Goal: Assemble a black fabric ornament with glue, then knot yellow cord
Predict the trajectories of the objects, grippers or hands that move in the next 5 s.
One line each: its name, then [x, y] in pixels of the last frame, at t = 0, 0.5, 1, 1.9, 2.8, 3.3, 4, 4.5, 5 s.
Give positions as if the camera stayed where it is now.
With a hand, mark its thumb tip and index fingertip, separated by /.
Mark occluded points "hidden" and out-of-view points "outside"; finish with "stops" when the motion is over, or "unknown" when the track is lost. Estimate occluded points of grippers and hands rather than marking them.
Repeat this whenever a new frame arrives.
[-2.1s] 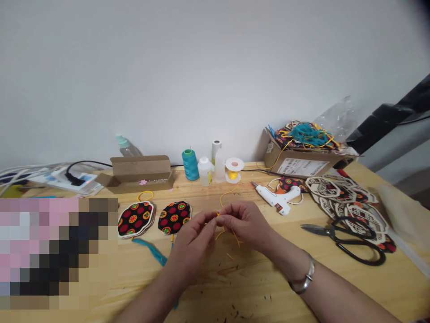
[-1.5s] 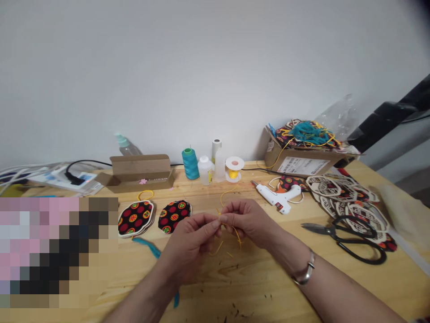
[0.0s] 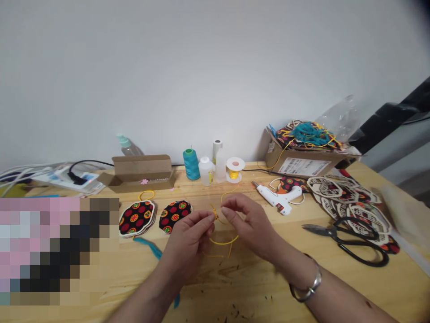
yellow cord: [216, 218] [222, 224] [224, 223] [222, 222] [225, 216] [223, 218] [223, 224] [219, 219] [211, 218]
left hand: [217, 215]/[215, 222] [224, 222]/[226, 225] [225, 221]/[225, 229] [223, 220]/[223, 228] [222, 224]/[223, 231] [222, 224]/[220, 217] [225, 225]/[225, 232] [219, 219]/[220, 228] [214, 213]/[214, 220]
right hand: [223, 213]/[221, 215] [219, 215]/[226, 221] [223, 215]/[228, 220] [222, 217]/[224, 222] [230, 206]/[231, 210] [223, 216]/[228, 218] [223, 223]/[225, 224] [224, 217]/[227, 221] [221, 248]/[218, 251]

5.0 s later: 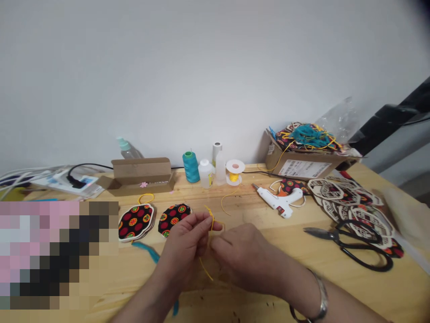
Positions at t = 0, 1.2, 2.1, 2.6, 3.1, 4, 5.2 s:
yellow cord: [212, 223] [221, 230] [223, 225] [225, 224] [227, 220] [225, 225] [221, 221]
left hand: [215, 217]/[214, 224] [224, 226]/[225, 229] [226, 226]/[226, 233] [223, 224]/[226, 227] [222, 226]/[224, 239] [226, 229]/[228, 224] [223, 226]/[222, 235]
right hand: [222, 253]/[219, 256] [219, 221]/[225, 224] [224, 220]/[227, 228] [224, 222]/[228, 228] [231, 213]/[232, 219] [226, 223]/[229, 229] [226, 217]/[231, 230]

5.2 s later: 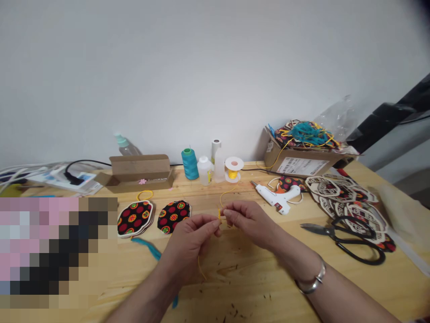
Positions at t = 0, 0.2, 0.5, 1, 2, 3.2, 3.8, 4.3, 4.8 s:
left hand: [221, 221]/[220, 230] [220, 218]/[219, 227] [218, 217]/[218, 222] [215, 215]/[213, 218] [226, 223]/[225, 232] [217, 217]/[219, 224] [228, 232]/[230, 240] [223, 224]/[223, 218] [225, 224]/[225, 229]
right hand: [224, 212]/[230, 225] [226, 214]/[233, 225] [223, 223]/[226, 231] [217, 248]/[221, 250] [225, 216]/[229, 222] [230, 209]/[232, 216] [228, 209]/[229, 219] [225, 216]/[227, 224] [225, 220]/[226, 226]

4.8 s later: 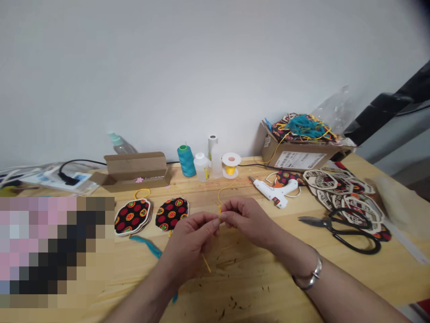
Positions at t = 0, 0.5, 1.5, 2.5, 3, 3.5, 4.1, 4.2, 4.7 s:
left hand: [222, 220]/[222, 225] [219, 219]/[220, 223] [213, 213]/[212, 214] [223, 219]/[224, 224] [222, 217]/[222, 224] [214, 215]/[216, 218] [225, 229]/[230, 235] [224, 226]/[224, 234] [222, 220]/[225, 220]
right hand: [222, 216]/[223, 222] [222, 213]/[219, 218] [212, 244]/[215, 248] [222, 209]/[228, 216] [221, 214]/[223, 220] [230, 203]/[230, 210] [220, 208]/[225, 216] [220, 209]/[226, 216] [222, 215]/[222, 221]

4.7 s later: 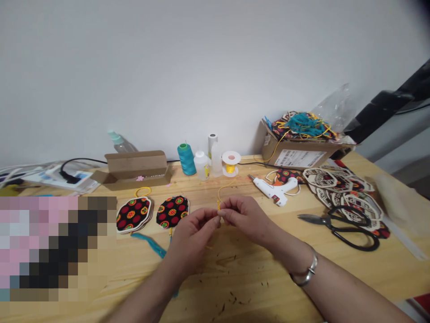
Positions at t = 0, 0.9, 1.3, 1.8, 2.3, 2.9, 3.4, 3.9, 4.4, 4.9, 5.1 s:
left hand: [222, 217]/[225, 217] [220, 218]/[221, 221] [216, 213]/[216, 217] [214, 212]/[214, 213] [217, 212]/[216, 213] [222, 216]/[227, 214] [222, 216]/[225, 221] [222, 216]/[224, 221] [217, 213]/[219, 219] [224, 224]/[228, 233] [226, 225]/[227, 234]
right hand: [222, 212]/[222, 218] [219, 215]/[219, 217] [222, 207]/[225, 216] [213, 237]/[213, 241] [219, 209]/[219, 214] [217, 210]/[224, 216] [218, 208]/[225, 215] [219, 213]/[225, 219] [224, 205]/[230, 213] [220, 205]/[224, 213] [219, 206]/[225, 214]

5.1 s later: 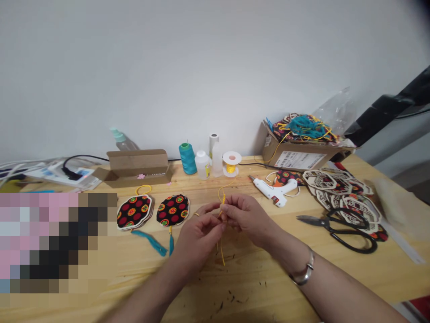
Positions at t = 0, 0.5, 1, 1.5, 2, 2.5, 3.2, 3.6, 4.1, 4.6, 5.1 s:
yellow cord: [222, 209] [221, 207] [221, 208] [219, 208] [213, 206] [213, 206] [222, 206] stops
left hand: [226, 224]/[227, 233] [222, 216]/[225, 215] [222, 217]/[221, 222] [220, 214]/[220, 219] [215, 209]/[215, 213] [213, 210]/[212, 212] [222, 214]/[224, 215] [223, 214]/[224, 219] [220, 213]/[222, 219] [216, 210]/[217, 214] [217, 218]/[218, 227]
right hand: [219, 206]/[225, 213] [219, 211]/[224, 218] [218, 213]/[224, 218] [218, 211]/[220, 213] [221, 212]/[227, 221] [213, 245]/[214, 247] [217, 208]/[221, 213] [222, 207]/[228, 216] [219, 212]/[224, 217] [225, 207]/[227, 213] [226, 204]/[229, 211]

